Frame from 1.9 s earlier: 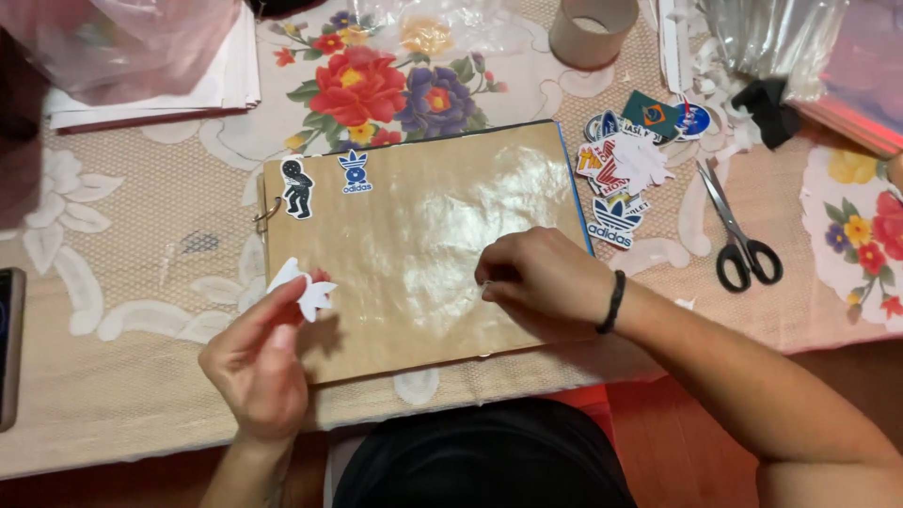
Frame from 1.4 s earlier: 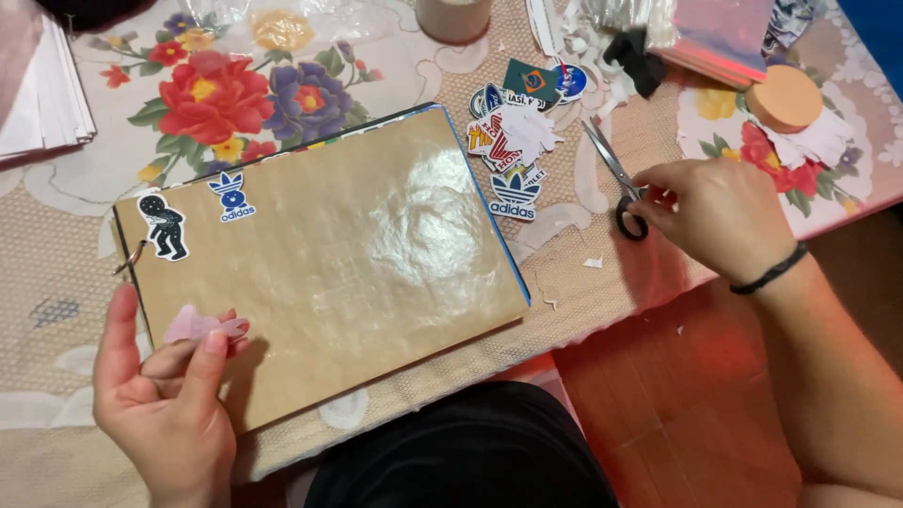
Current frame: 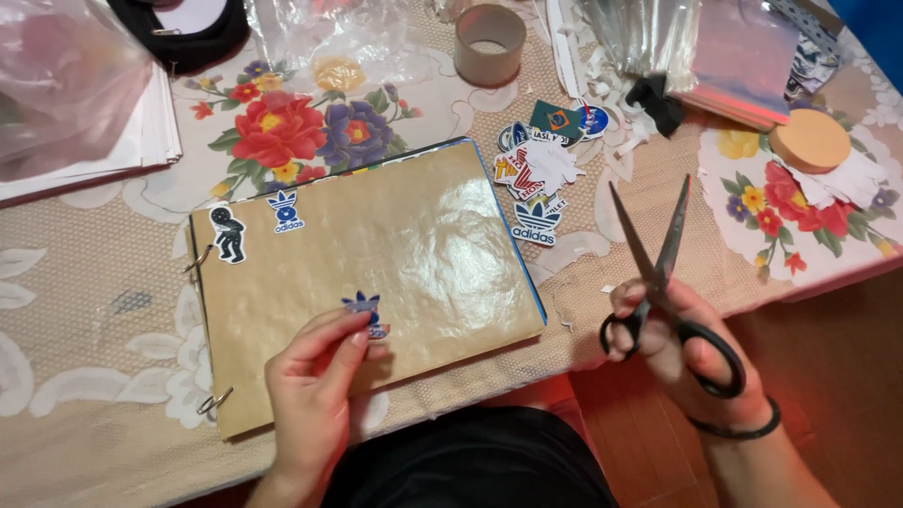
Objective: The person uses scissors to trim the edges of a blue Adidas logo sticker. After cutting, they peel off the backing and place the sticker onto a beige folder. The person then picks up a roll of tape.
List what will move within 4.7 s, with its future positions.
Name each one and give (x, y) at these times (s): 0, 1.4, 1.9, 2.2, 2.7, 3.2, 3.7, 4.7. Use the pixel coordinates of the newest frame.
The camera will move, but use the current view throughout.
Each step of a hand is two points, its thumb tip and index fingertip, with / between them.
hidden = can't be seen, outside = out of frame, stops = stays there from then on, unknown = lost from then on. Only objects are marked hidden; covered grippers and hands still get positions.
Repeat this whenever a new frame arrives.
black-handled scissors: (657, 292) (533, 313) (511, 306) (515, 319) (499, 484) (499, 498) (491, 494) (508, 335)
blue Adidas logo sticker: (364, 315) (437, 297) (455, 324) (462, 331) (448, 480) (450, 488) (460, 455) (432, 349)
left hand: (362, 336)/(366, 318) (460, 353)/(437, 299) (414, 354)/(361, 350) (389, 346)/(362, 321) (440, 455)/(360, 439) (440, 459)/(345, 423) (376, 503)/(438, 412) (412, 350)/(408, 358)
right hand: (701, 354)/(632, 298) (481, 344)/(529, 309) (468, 332)/(506, 306) (469, 342)/(508, 319) (531, 498)/(529, 473) (525, 502)/(530, 485) (514, 490)/(513, 465) (463, 353)/(501, 333)

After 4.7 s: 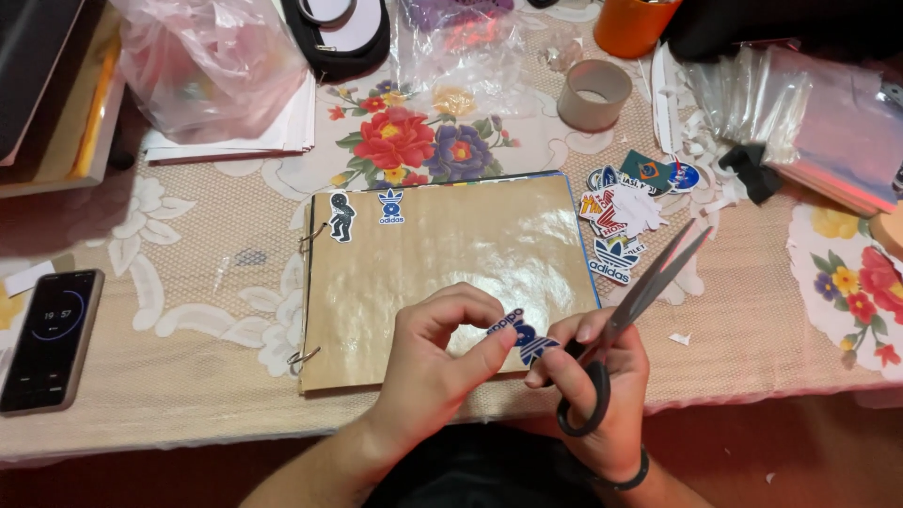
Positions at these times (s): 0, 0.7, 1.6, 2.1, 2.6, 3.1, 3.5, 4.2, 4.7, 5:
black-handled scissors: (612, 329) (609, 333) (546, 374) (540, 373) (542, 372) (540, 375) (536, 376) (536, 375) (534, 375) (529, 374)
blue Adidas logo sticker: (525, 337) (544, 314) (549, 326) (546, 328) (546, 329) (541, 332) (538, 333) (536, 344) stops
left hand: (514, 331)/(508, 338) (527, 337)/(529, 328) (534, 342)/(532, 346) (530, 344)/(529, 349) (532, 346)/(529, 347) (532, 342)/(528, 349) (527, 342)/(522, 352) (526, 352)/(519, 361) (524, 353)/(519, 359) (525, 343)/(519, 339)
right hand: (548, 350)/(586, 340) (542, 339)/(583, 341) (503, 406)/(527, 405) (498, 402)/(521, 404) (501, 403)/(526, 407) (500, 406)/(524, 409) (494, 406)/(522, 413) (496, 408)/(519, 409) stops

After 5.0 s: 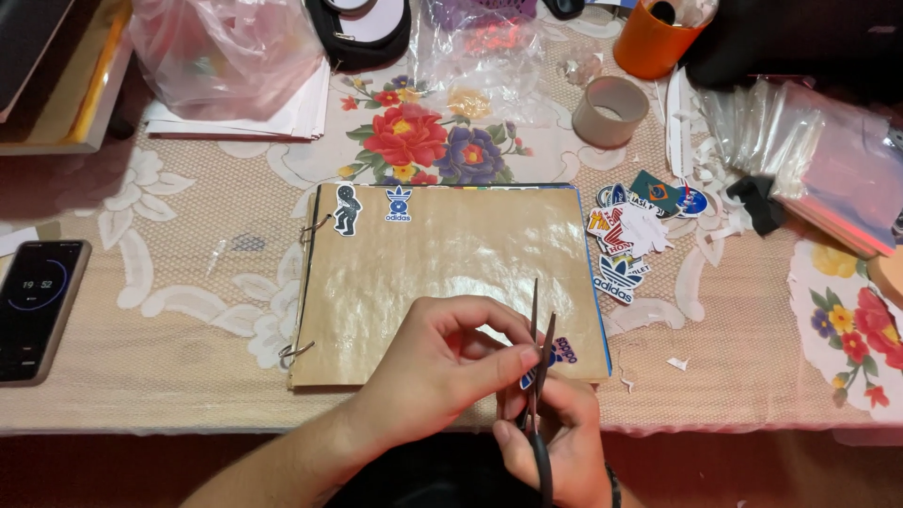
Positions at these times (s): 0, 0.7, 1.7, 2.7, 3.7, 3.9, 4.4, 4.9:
black-handled scissors: (535, 391) (548, 393) (557, 388) (685, 294) stops
blue Adidas logo sticker: (546, 360) (543, 358) (549, 360) (474, 366) (376, 216) stops
left hand: (539, 361)/(532, 356) (541, 366)/(529, 372) (547, 372)/(546, 366) (451, 398)/(460, 378) (365, 261)/(352, 238) (368, 263)/(358, 230) (369, 264)/(365, 226) (370, 266)/(367, 229)
right hand: (495, 423)/(516, 423) (504, 425)/(526, 428) (511, 411)/(516, 374) (659, 296)/(661, 289) (376, 207)/(365, 178) (373, 206)/(363, 182) (375, 203)/(368, 178) (372, 204)/(371, 178)

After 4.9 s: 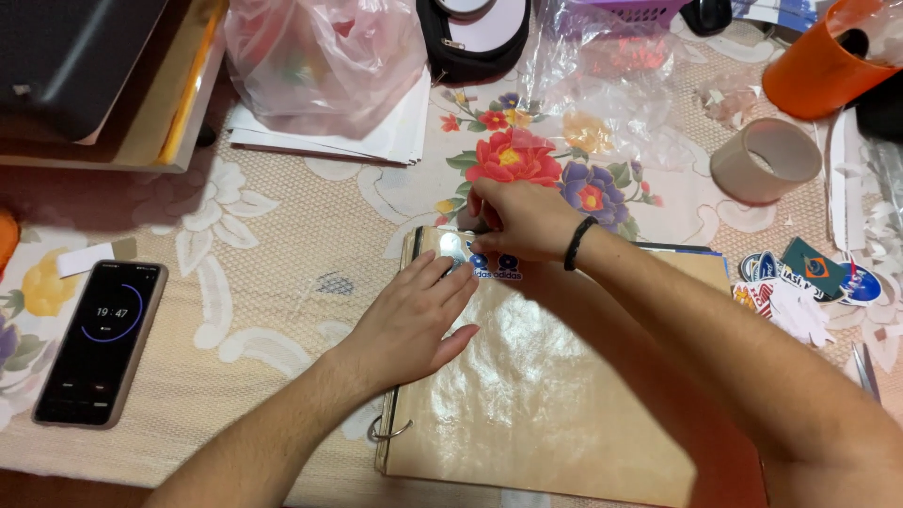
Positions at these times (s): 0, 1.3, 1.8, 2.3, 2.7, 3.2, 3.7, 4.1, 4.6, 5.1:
roll of clear tape: (765, 161) (765, 161) (765, 161) (765, 161) (765, 161) (782, 161) (824, 419) (798, 449) (775, 500) outside
left hand: (476, 330)/(474, 283) (528, 344)/(518, 267) (482, 274)/(475, 253) (485, 270)/(470, 272) (493, 277)/(496, 259) (494, 347)/(500, 321) (761, 500)/(793, 429) (718, 501)/(745, 469) (651, 490)/(732, 486) outside/(696, 494)
right hand: (477, 248)/(478, 217) (839, 340)/(825, 304) (850, 412)/(846, 392) (764, 437)/(748, 419) (787, 268)/(785, 246) (793, 185)/(783, 176) (800, 475)/(799, 449) outside/(755, 497) outside outside

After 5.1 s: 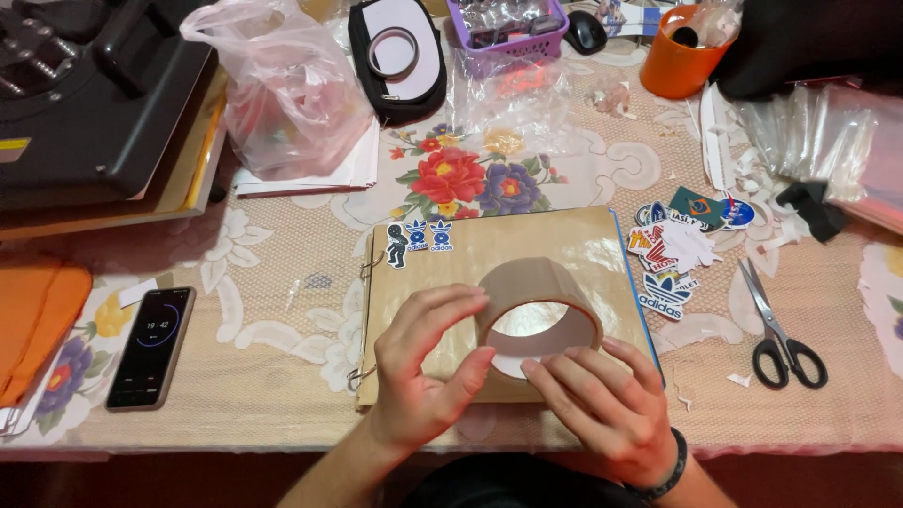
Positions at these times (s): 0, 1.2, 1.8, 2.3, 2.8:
roll of clear tape: (538, 320) (502, 347) (498, 352) (490, 348) (496, 359)
left hand: (489, 345)/(482, 301) (458, 327)/(467, 297) (471, 334)/(478, 302) (484, 348)/(476, 352) (477, 359)/(488, 340)
right hand: (559, 397)/(530, 364) (497, 400)/(523, 338) (482, 418)/(535, 358) (494, 410)/(533, 371) (505, 416)/(531, 355)

